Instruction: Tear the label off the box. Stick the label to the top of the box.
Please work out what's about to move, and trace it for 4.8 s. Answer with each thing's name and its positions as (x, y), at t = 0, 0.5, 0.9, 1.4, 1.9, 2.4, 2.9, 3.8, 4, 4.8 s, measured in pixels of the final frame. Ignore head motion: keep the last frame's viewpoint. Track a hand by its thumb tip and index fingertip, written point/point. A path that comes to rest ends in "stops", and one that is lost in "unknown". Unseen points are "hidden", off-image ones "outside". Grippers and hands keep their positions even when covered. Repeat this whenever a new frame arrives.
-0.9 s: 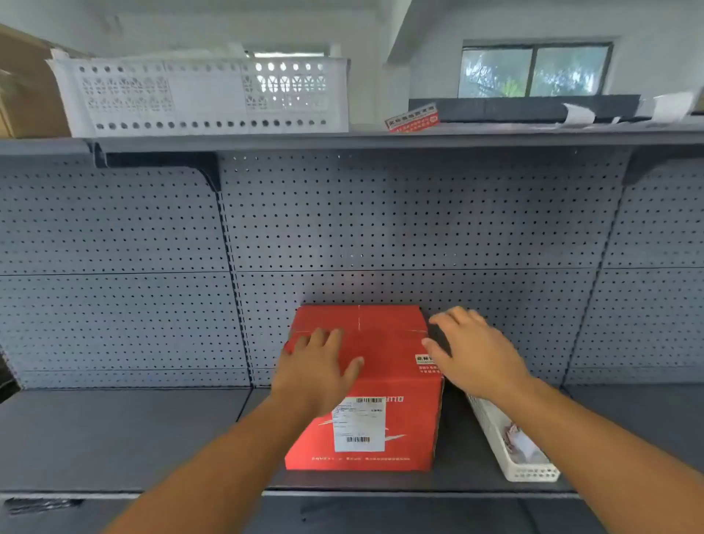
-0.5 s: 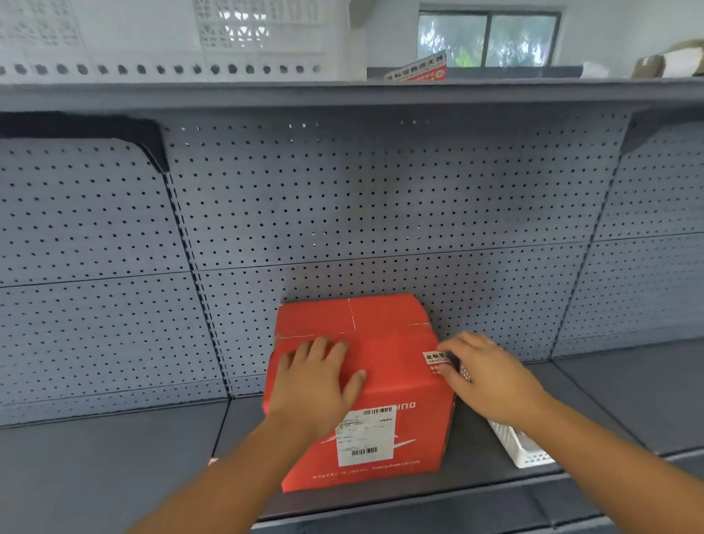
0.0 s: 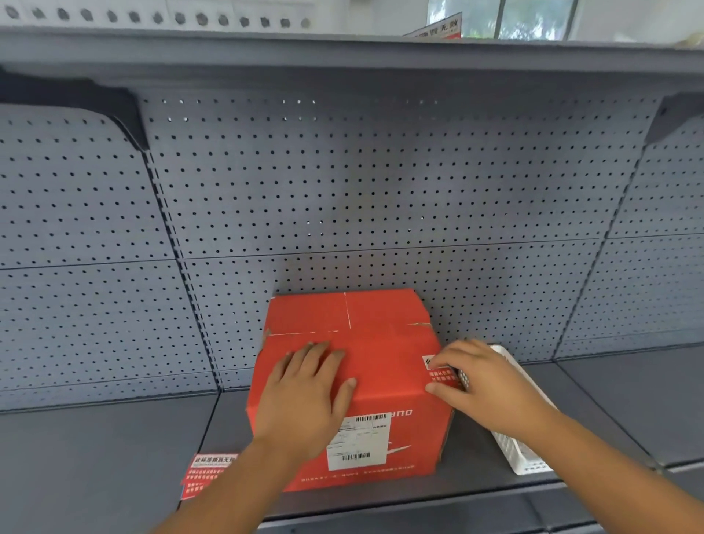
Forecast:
red and white sticker label: (439, 369) (436, 367) (441, 365) (458, 359) (468, 362) (429, 326) (368, 316) (353, 304) (351, 314) (351, 326)
left hand: (350, 377)/(341, 353) (348, 378)/(339, 354) (349, 378)/(340, 355) (349, 379)/(339, 356) (351, 375)/(341, 349) (368, 354)/(374, 358) (359, 322)/(365, 333) (330, 292)/(321, 316) (329, 303)/(319, 325) (331, 321)/(320, 332)
right hand: (427, 386)/(428, 369) (433, 383)/(440, 385) (453, 368)/(459, 377) (481, 360)/(479, 371) (497, 354)/(492, 362) (442, 327)/(444, 339) (371, 330)/(375, 335) (372, 294)/(377, 314) (371, 302)/(383, 322) (367, 315)/(381, 331)

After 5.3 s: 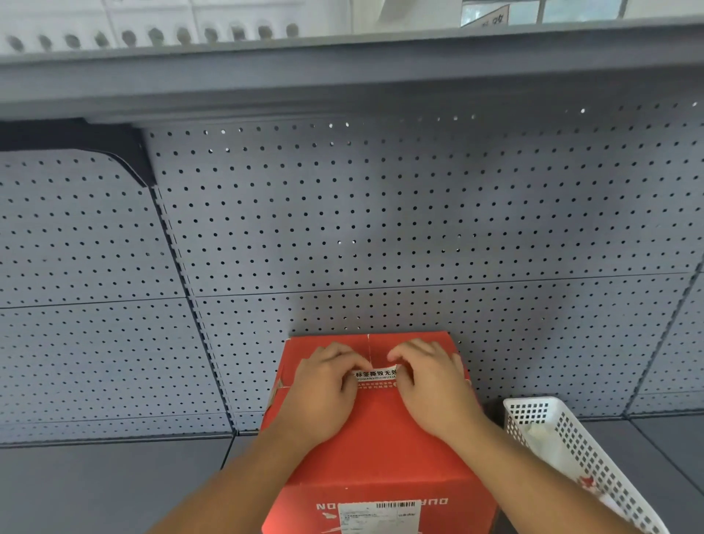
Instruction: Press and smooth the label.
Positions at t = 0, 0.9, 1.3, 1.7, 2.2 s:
left hand: (350, 375)/(372, 368) (366, 389)/(369, 364) (362, 401)/(369, 391) (348, 396)/(342, 408) (345, 408)/(343, 415)
right hand: (399, 367)/(385, 359) (386, 394)/(381, 360) (389, 403)/(380, 386) (404, 405)/(402, 403) (408, 408)/(405, 406)

